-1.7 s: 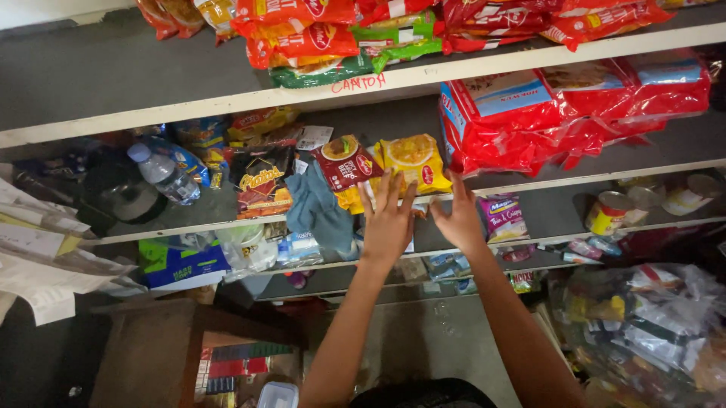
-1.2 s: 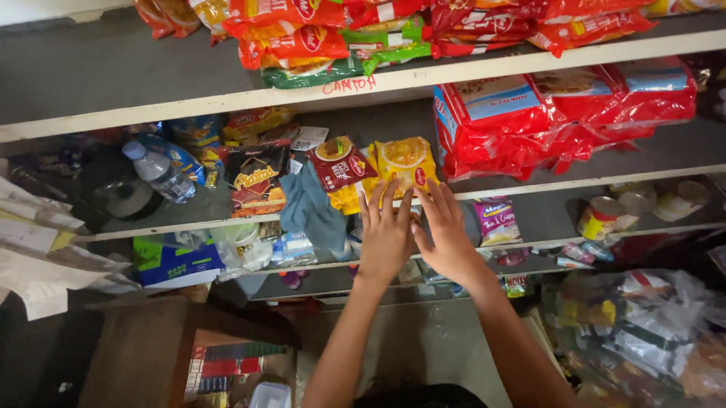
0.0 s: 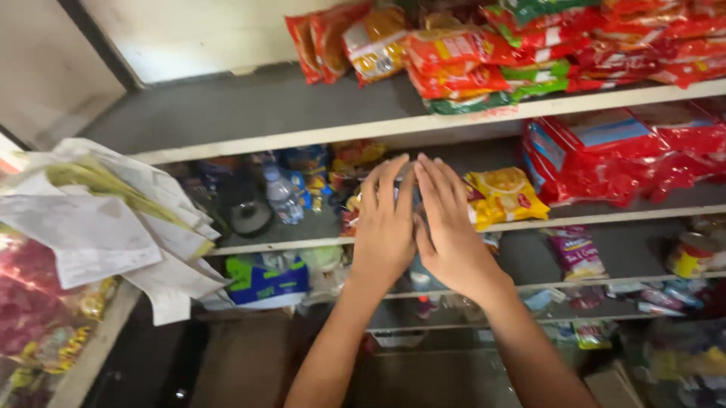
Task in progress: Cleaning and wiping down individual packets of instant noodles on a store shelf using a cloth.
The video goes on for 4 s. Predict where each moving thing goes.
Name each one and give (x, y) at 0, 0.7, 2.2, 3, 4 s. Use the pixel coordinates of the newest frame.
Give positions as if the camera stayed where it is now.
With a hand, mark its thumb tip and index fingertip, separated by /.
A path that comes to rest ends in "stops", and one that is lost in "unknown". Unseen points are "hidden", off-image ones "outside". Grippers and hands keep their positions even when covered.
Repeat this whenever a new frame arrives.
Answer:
orange and yellow noodle packet: (377, 45) (377, 45) (392, 49) (375, 66) (349, 112)
stack of red-orange noodle packets: (320, 43) (320, 43) (349, 65) (330, 53) (290, 100)
left hand: (416, 210)/(412, 166) (365, 92)/(351, 55) (360, 81)/(360, 63) (372, 79)/(348, 53) (317, 107)/(325, 90)
right hand: (421, 221)/(420, 166) (368, 101)/(357, 83) (379, 110)/(384, 68) (380, 108)/(399, 71) (388, 102)/(405, 79)

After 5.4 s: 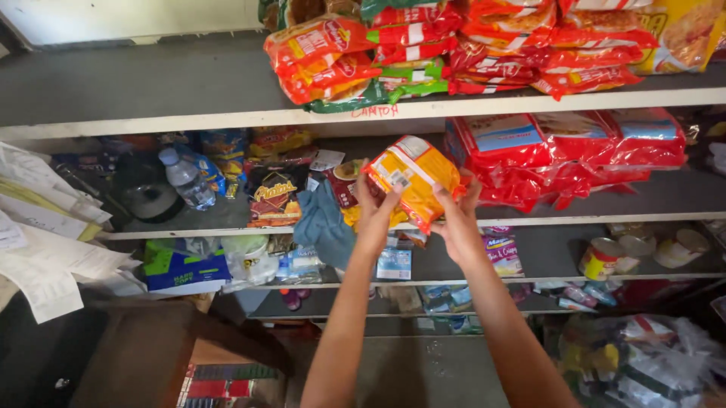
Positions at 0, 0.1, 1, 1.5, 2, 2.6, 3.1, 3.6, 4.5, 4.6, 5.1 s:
blue cloth: (323, 224) (323, 224) (323, 224) (323, 224) (323, 224) (319, 209) (314, 217) (345, 247) (372, 278) (373, 279) (400, 267)
orange and yellow noodle packet: (413, 177) (419, 172) (437, 163) (426, 159) stops
stack of red-orange noodle packets: (451, 193) (457, 187) (427, 192) (404, 177) (395, 174) stops
left hand: (397, 187)/(369, 160) (405, 172)/(382, 154) (425, 157)/(405, 131) (421, 202)/(408, 165) (355, 231)/(346, 201) (317, 244)/(314, 222) (301, 229)/(296, 209) (304, 237)/(294, 205) (320, 249)/(311, 242) (322, 252)/(317, 246) (379, 287)/(382, 259)
right hand: (440, 188)/(459, 172) (443, 184)/(458, 176) (458, 202)/(467, 172) (432, 205)/(434, 164) (358, 233)/(346, 203) (332, 261)/(318, 231) (323, 250)/(324, 223) (351, 230)/(354, 227) (421, 259)/(438, 259) (417, 256)/(432, 251) (415, 251)/(408, 241)

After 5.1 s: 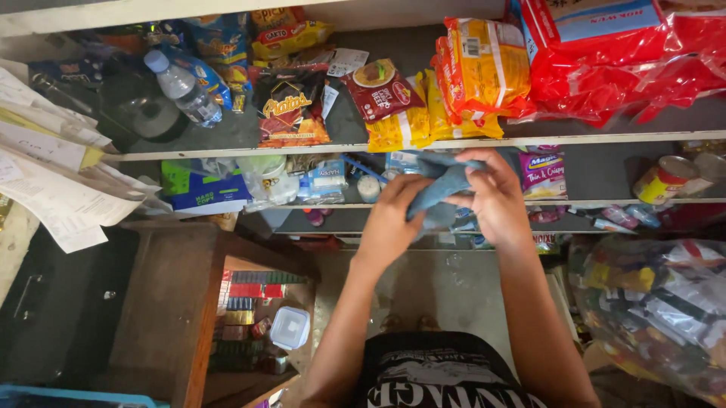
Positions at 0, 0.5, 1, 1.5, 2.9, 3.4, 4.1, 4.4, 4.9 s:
blue cloth: (442, 187) (434, 193) (427, 218) (445, 222) (472, 204) (490, 177) (489, 231) (475, 250) (492, 255)
orange and yellow noodle packet: (488, 62) (488, 62) (488, 62) (488, 62) (488, 62) (484, 63) (463, 173) (438, 197) (411, 240)
left hand: (425, 213)/(431, 181) (413, 194)/(400, 180) (390, 194)/(396, 182) (403, 224)/(386, 207) (461, 145)/(454, 124) (462, 98)/(450, 93) (408, 179)/(413, 153) (394, 202)/(409, 173) (372, 238)/(385, 202)
right hand: (469, 171)/(462, 159) (483, 186)/(461, 176) (467, 210)/(479, 194) (483, 218)/(489, 206) (480, 178)/(488, 158) (502, 145)/(512, 128) (536, 155)/(503, 146) (488, 197)/(477, 182) (519, 221)/(520, 192)

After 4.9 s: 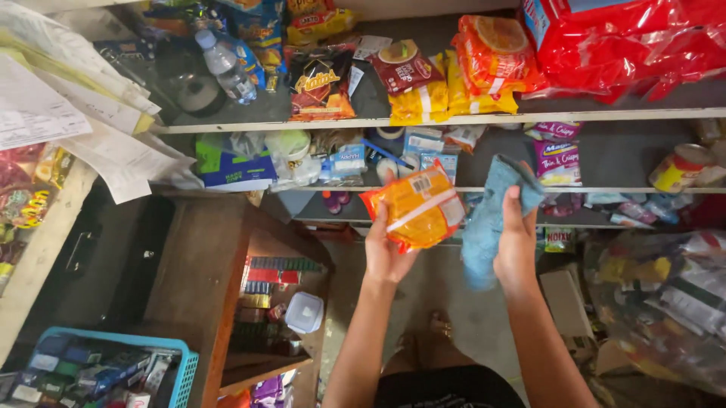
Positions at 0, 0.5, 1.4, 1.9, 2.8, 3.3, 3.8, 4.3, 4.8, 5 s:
blue cloth: (490, 221) (428, 232) (493, 194) (441, 231) (484, 167) (440, 203) (444, 221) (466, 198) (506, 201) (454, 222)
orange and yellow noodle packet: (416, 207) (442, 203) (447, 200) (452, 193) (433, 207) (453, 191) (469, 205) (450, 203) (455, 191) (475, 187)
left hand: (380, 203)/(394, 174) (399, 199)/(420, 173) (405, 188)/(425, 161) (403, 180)/(429, 156) (417, 210)/(419, 168) (407, 190)/(439, 170) (416, 190)/(450, 173) (415, 183)/(441, 161) (411, 177)/(435, 153) (422, 174)/(447, 151)
right hand: (516, 190)/(520, 168) (415, 255)/(414, 227) (479, 205)/(486, 176) (429, 259)/(428, 227) (469, 189)/(470, 155) (429, 225)/(426, 196) (446, 246)/(437, 211) (455, 219)/(462, 184) (491, 212)/(501, 184) (451, 247)/(450, 209)

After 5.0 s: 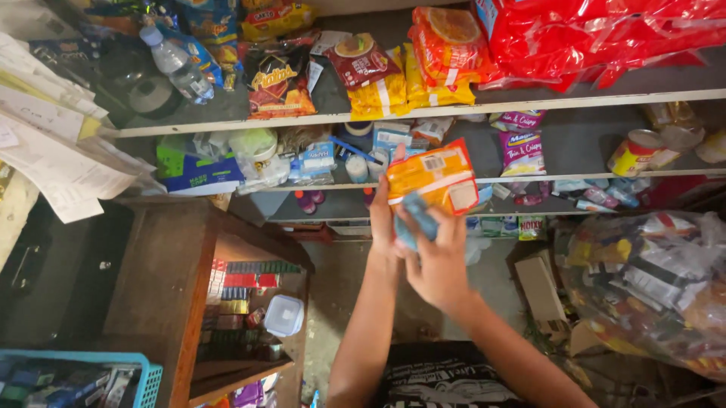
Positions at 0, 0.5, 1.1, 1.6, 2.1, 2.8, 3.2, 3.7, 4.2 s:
blue cloth: (414, 220) (448, 187) (455, 189) (411, 215) (392, 215) (404, 214) (413, 195) (403, 188) (437, 184)
orange and yellow noodle packet: (432, 184) (419, 202) (406, 198) (401, 195) (411, 190) (408, 188) (408, 189) (412, 204) (408, 200)
left hand: (381, 173)/(405, 148) (382, 182)/(409, 159) (363, 179)/(389, 156) (352, 181)/(380, 159) (362, 179)/(389, 156) (359, 181)/(380, 155) (386, 197)/(384, 161) (379, 194)/(406, 193) (364, 183)/(385, 157)
right hand: (414, 245)/(408, 208) (439, 203)/(447, 173) (442, 206)/(448, 173) (402, 238)/(398, 201) (385, 236)/(388, 215) (399, 240)/(393, 216) (409, 210)/(407, 184) (405, 199)/(403, 179) (436, 193)/(435, 172)

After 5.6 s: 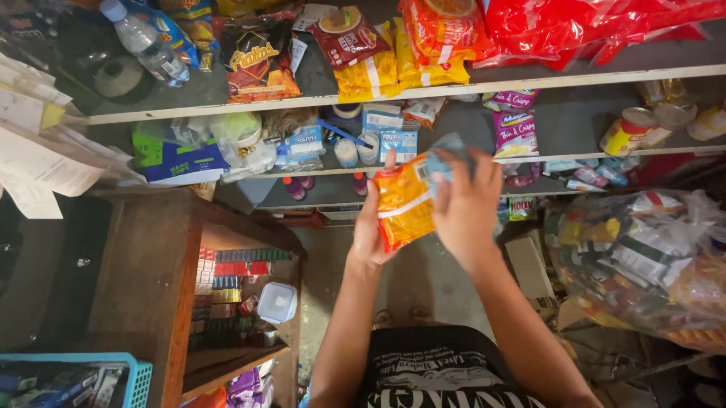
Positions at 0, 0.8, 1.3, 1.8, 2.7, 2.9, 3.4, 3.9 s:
blue cloth: (446, 162) (445, 167) (416, 247) (464, 249) (431, 175) (407, 185) (412, 184) (388, 225)
orange and yellow noodle packet: (407, 201) (408, 195) (408, 183) (423, 208) (401, 205) (387, 205) (392, 198) (389, 187)
left hand: (370, 180)/(393, 153) (366, 180)/(387, 153) (364, 185)/(391, 154) (417, 229)/(398, 179) (366, 198)/(395, 183) (354, 190)/(396, 173) (366, 187)/(396, 173) (350, 176)/(404, 163)
right hand: (442, 176)/(443, 151) (441, 171)/(442, 147) (390, 220)/(419, 166) (442, 202)/(439, 178) (427, 173)/(423, 160) (395, 208)/(397, 176) (403, 210)/(393, 188) (381, 254)/(372, 234)

